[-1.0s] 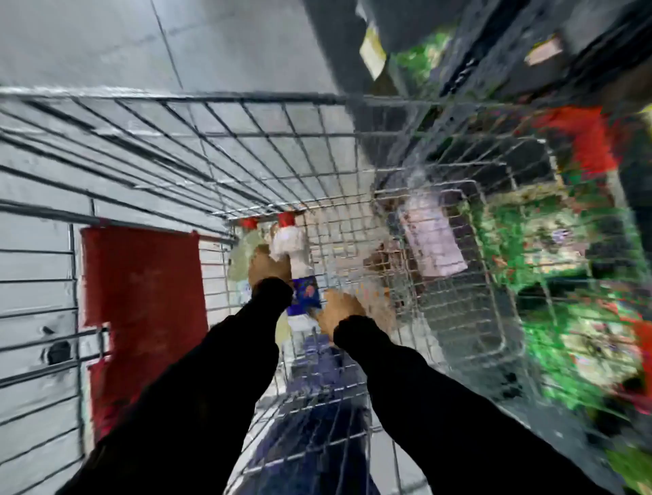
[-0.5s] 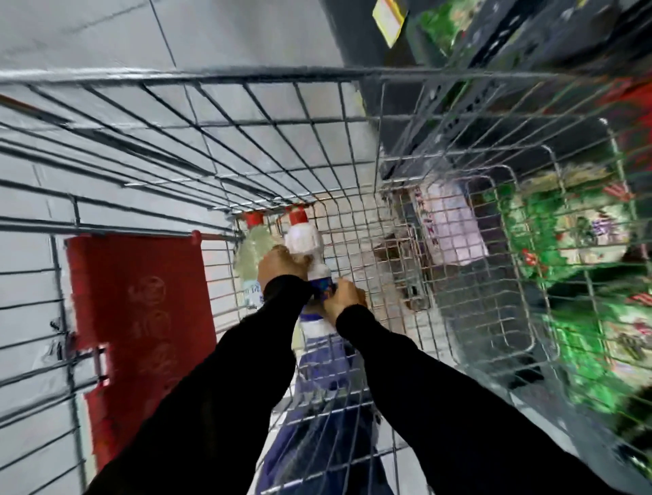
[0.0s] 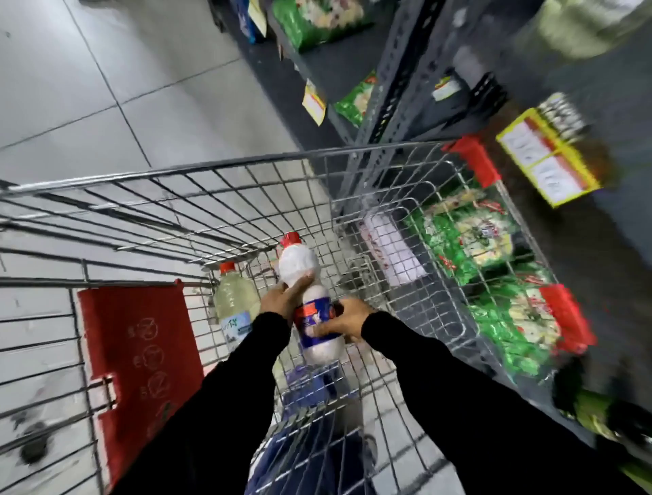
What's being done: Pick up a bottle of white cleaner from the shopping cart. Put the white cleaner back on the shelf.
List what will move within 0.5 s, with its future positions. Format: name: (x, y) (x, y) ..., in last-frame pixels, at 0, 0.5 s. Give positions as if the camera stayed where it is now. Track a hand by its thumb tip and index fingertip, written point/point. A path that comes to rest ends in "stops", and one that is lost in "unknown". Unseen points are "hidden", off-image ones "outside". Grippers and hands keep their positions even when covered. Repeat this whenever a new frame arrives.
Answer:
white cleaner bottle with red cap and blue label: (309, 301) (469, 302)
left hand: (318, 267)/(312, 284) (484, 251)/(479, 255)
right hand: (300, 339)/(314, 328) (464, 378)/(459, 344)

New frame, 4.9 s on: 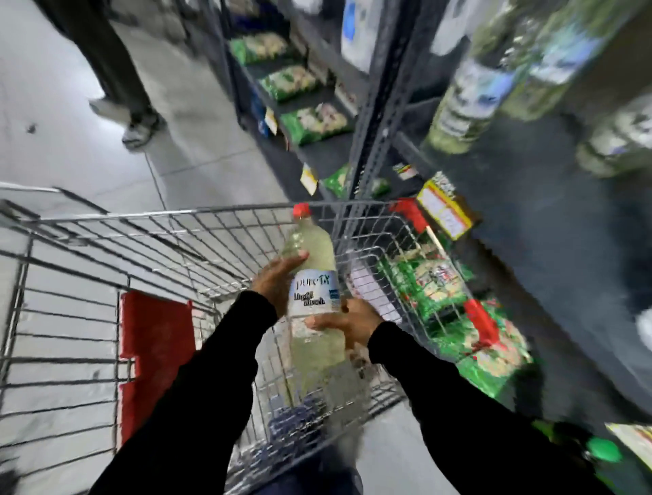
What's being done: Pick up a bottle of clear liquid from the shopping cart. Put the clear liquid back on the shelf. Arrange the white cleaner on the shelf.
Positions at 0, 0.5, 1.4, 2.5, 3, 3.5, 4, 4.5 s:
clear bottle of pale yellow liquid with red cap: (313, 294) (579, 331) outside (631, 147) (628, 153) stops
left hand: (311, 259)/(319, 258) (494, 223)/(476, 203) outside (539, 129)/(561, 164) (541, 188)/(533, 215) outside outside outside
right hand: (302, 331)/(304, 316) (444, 332)/(419, 298) (549, 227)/(546, 206) (534, 209)/(570, 196) (581, 271)/(597, 259) outside outside outside

